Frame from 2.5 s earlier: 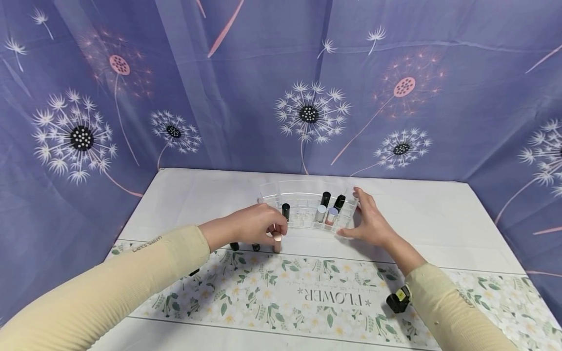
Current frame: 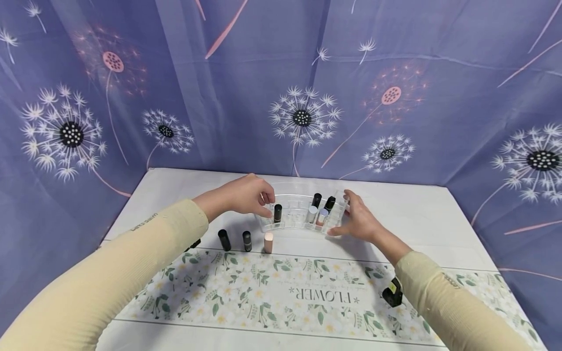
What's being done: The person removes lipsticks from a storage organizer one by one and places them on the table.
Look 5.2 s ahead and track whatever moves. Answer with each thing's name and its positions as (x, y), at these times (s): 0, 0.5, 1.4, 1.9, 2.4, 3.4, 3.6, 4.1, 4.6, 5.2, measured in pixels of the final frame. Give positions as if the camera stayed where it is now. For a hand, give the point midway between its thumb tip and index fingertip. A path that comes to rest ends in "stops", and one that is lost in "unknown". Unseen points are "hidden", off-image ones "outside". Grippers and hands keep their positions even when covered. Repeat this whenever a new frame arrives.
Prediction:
black lipstick: (278, 213) (278, 213) (278, 213) (278, 213) (278, 213) (281, 209) (282, 210) (285, 219) (287, 231) (287, 237)
left hand: (274, 212) (273, 212) (280, 210) (283, 210) (282, 209) (286, 205) (287, 205) (291, 214) (293, 226) (293, 234)

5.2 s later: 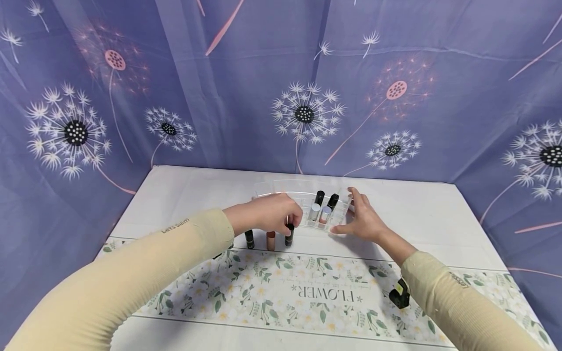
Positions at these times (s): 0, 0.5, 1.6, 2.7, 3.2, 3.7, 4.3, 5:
left hand: (295, 232) (294, 236) (280, 215) (261, 193) (264, 196) stops

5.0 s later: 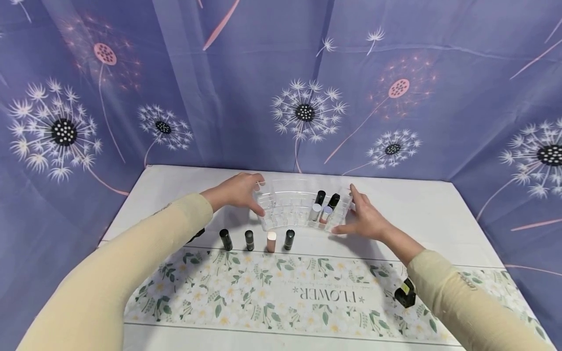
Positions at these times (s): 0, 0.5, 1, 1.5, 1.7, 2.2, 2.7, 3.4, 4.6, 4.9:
right hand: (345, 206) (351, 198) (350, 195) (346, 198) (347, 198) (347, 196) (347, 193) (339, 196) (321, 190) (321, 190)

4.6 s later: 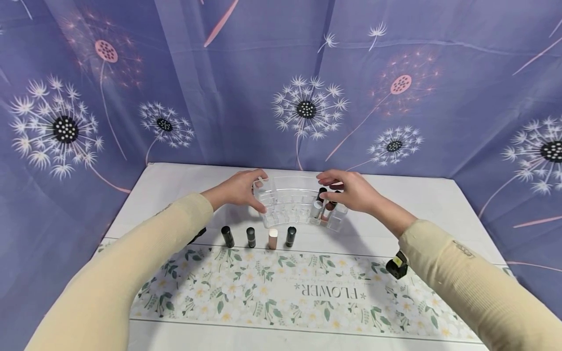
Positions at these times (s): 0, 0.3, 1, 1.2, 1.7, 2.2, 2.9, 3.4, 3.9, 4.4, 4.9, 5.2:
black lipstick: (321, 196) (321, 196) (321, 195) (322, 192) (323, 187) (322, 197) (318, 221) (314, 235) (311, 239) stops
right hand: (322, 187) (322, 188) (323, 187) (324, 185) (326, 178) (326, 188) (320, 214) (316, 228) (313, 233) (313, 235) (317, 230) (324, 222)

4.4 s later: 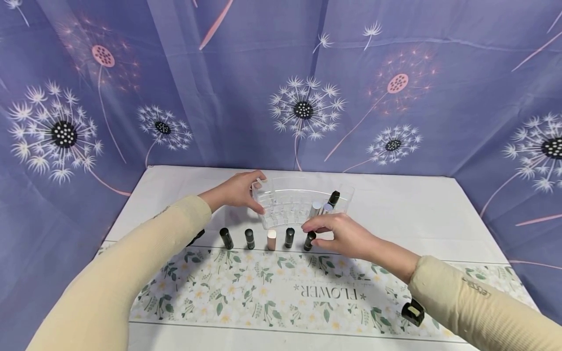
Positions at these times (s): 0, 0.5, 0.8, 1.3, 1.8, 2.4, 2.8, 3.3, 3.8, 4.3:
right hand: (311, 235) (315, 231) (321, 222) (331, 202) (334, 192) stops

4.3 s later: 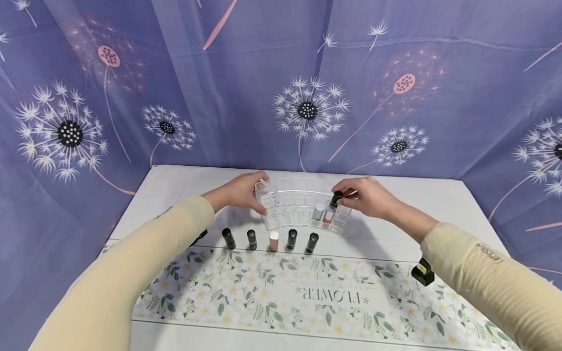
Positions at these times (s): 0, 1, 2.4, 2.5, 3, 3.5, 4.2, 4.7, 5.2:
black lipstick: (335, 200) (340, 196) (332, 237) (331, 238) (329, 243) stops
right hand: (339, 197) (346, 190) (335, 232) (334, 234) (332, 239) (332, 241) (334, 239) (338, 232) (337, 213)

